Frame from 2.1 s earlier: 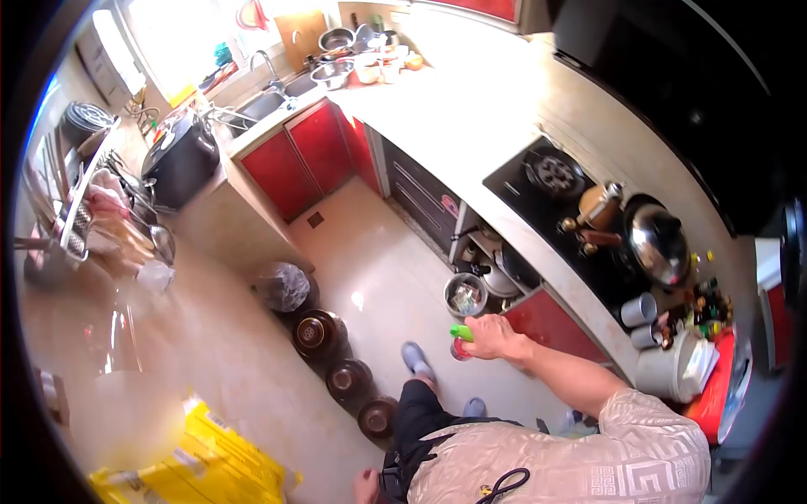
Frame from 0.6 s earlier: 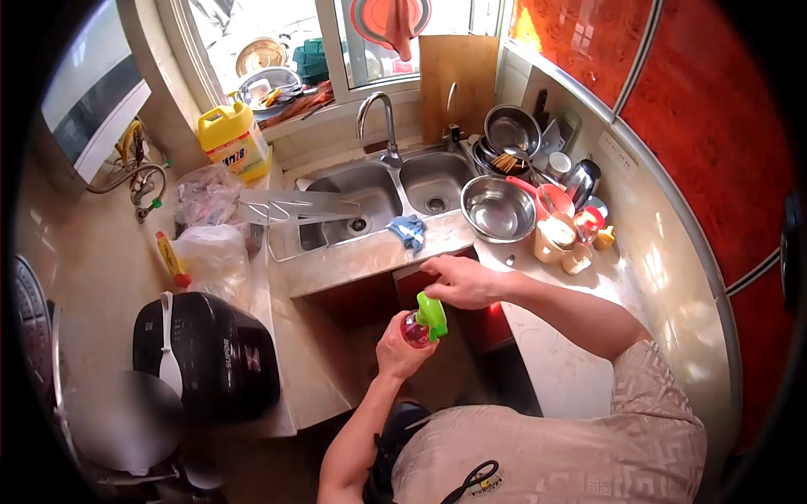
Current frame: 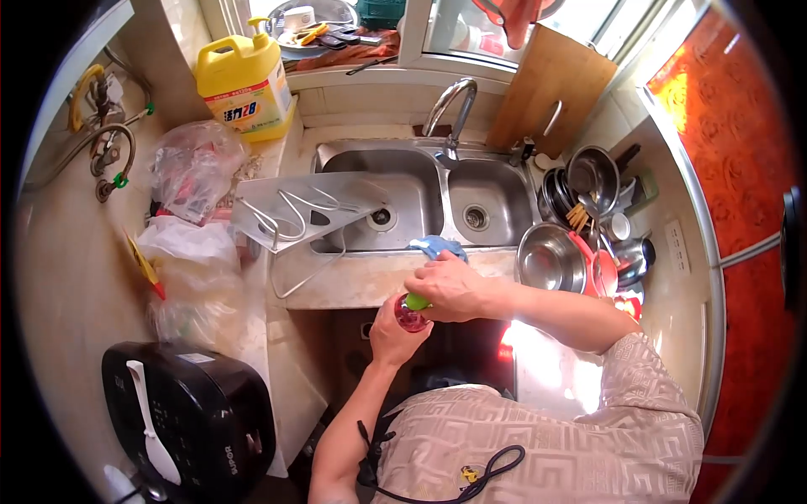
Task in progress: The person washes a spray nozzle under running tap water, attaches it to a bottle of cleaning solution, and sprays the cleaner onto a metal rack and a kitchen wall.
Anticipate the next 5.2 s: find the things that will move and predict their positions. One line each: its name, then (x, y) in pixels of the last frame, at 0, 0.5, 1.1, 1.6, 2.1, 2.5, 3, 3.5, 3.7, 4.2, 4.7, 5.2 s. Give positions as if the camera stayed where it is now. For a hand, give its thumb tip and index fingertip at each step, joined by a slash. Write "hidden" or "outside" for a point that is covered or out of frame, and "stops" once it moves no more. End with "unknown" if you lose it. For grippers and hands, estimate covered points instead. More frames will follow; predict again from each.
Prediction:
bottle of red liquid: (410, 315) (391, 288) (387, 281) (384, 276) (401, 266) (405, 260) (420, 261) (424, 265) stops
green spray nozzle with tube: (417, 301) (383, 266) (379, 261) (375, 257) (396, 248) (416, 229) (434, 260) (428, 250) (429, 255) (442, 224) (458, 214) (470, 204)
blue cloth: (438, 247) (429, 260) (448, 257) (497, 312) (541, 334) stops
left hand: (430, 324)/(403, 296) (410, 288)/(377, 272) unknown
right hand: (426, 314)/(422, 294) (440, 262)/(438, 235) (468, 277)/(460, 249) (507, 325)/(508, 315) (553, 336)/(559, 322) (413, 240)/(428, 234) (438, 256)/(423, 243) (432, 255)/(429, 243) (438, 254)/(424, 246) (446, 227)/(441, 215) (462, 223)/(462, 207) (472, 214)/(471, 197)

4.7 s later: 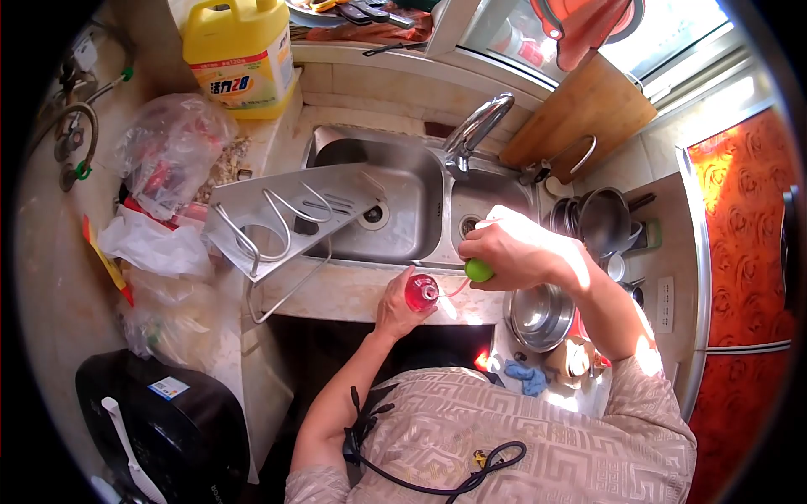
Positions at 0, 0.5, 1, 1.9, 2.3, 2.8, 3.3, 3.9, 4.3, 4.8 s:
green spray nozzle with tube: (478, 268) (495, 264) (511, 234) (424, 221) (428, 200) (420, 180) (424, 177) (436, 168) stops
right hand: (480, 281)/(483, 262) (494, 275)/(497, 255) (502, 255)/(506, 231) (414, 218)/(417, 216) (417, 206)/(427, 206) (411, 180)/(419, 186) (417, 177)/(422, 181) (432, 167)/(437, 166) (428, 166)/(433, 166) (428, 172)/(435, 168)

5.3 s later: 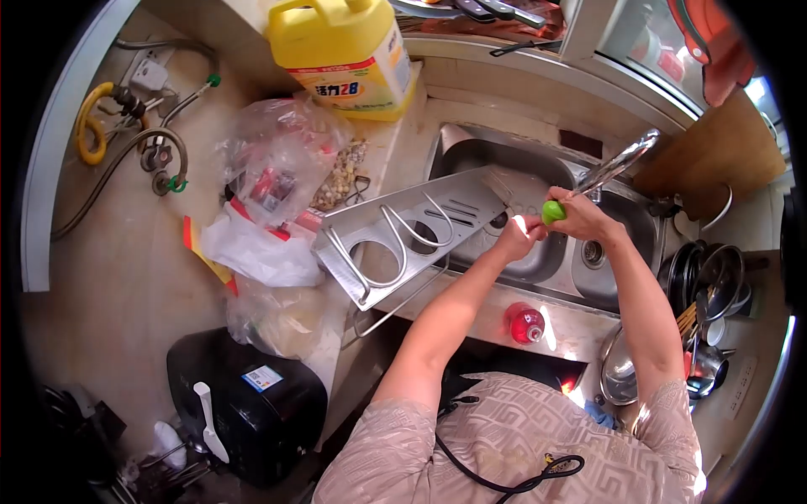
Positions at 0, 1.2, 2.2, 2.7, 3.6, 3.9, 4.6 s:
green spray nozzle with tube: (552, 212) (542, 236) (520, 241) (504, 262) (497, 260) (524, 240) (537, 235)
left hand: (540, 228)/(543, 231) (534, 204)/(541, 208) (534, 213)/(536, 226) (517, 239)/(512, 243) (527, 235)/(527, 246) (548, 204)/(547, 224) (551, 194)/(557, 199)
right hand: (551, 226)/(552, 209) (544, 245)/(541, 225) (534, 206)/(524, 212) (521, 199)/(517, 202) (537, 199)/(531, 197) (548, 203)/(537, 205) (573, 202)/(563, 205)

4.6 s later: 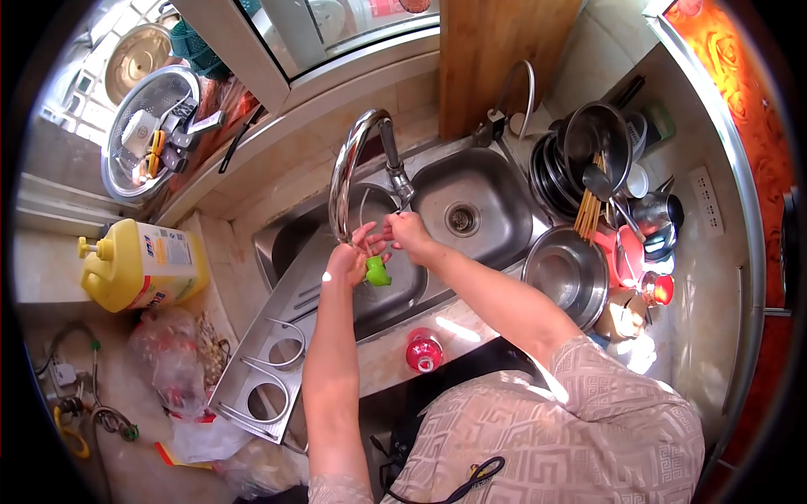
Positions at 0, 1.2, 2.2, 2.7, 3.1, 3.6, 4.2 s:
green spray nozzle with tube: (377, 271) (363, 343) (357, 359) (354, 367) stops
left hand: (362, 227)/(373, 223) (363, 298)/(365, 297) (349, 331)/(343, 326) (336, 287)/(345, 311) (355, 275)/(364, 266) (389, 272)/(376, 258) (575, 404)/(579, 394)
right hand: (385, 217)/(382, 225) (374, 254)/(373, 255) (385, 325)/(352, 315) (458, 389)/(423, 412) (422, 248)/(401, 263) (516, 399)/(515, 390) (539, 463)/(537, 462)

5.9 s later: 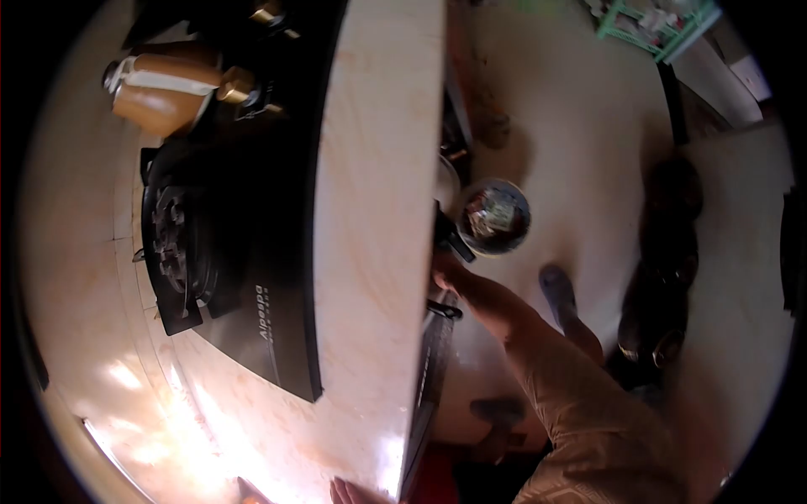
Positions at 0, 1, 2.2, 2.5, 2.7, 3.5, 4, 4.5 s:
small white bottle with orange label: hidden (502, 386) outside outside outside outside stops
left hand: (405, 501)/(345, 484) outside/(352, 499) outside outside outside outside outside outside
right hand: (423, 267)/(420, 262) (496, 411)/(495, 398) outside outside outside outside outside outside

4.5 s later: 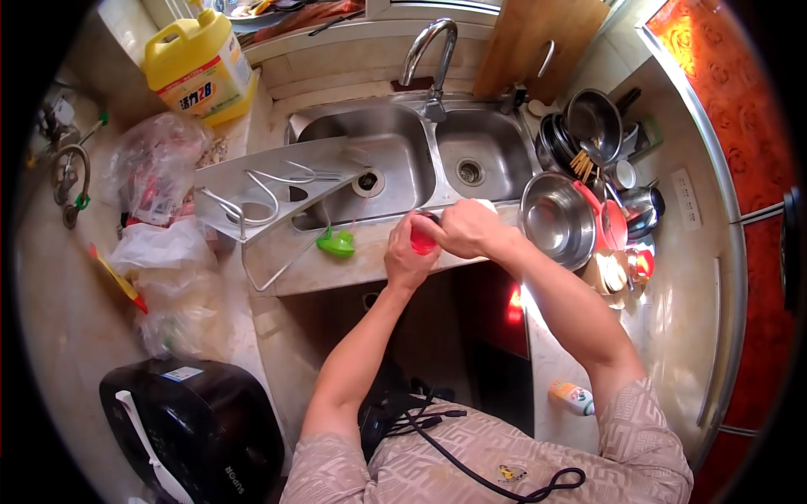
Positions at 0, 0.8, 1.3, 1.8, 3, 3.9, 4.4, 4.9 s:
bottle of red liquid: (422, 237) (453, 245) (437, 383) (350, 496) outside outside outside outside
black bottle cap: (429, 218) (454, 226) (440, 380) (347, 494) outside hidden hidden hidden
left hand: (439, 244)/(414, 211) (462, 252)/(447, 216) (449, 388)/(422, 369) (365, 496)/(329, 495) outside outside outside outside
right hand: (418, 221)/(440, 225) (456, 236)/(464, 223) (442, 376)/(436, 343) (399, 458)/(382, 439) outside outside outside outside

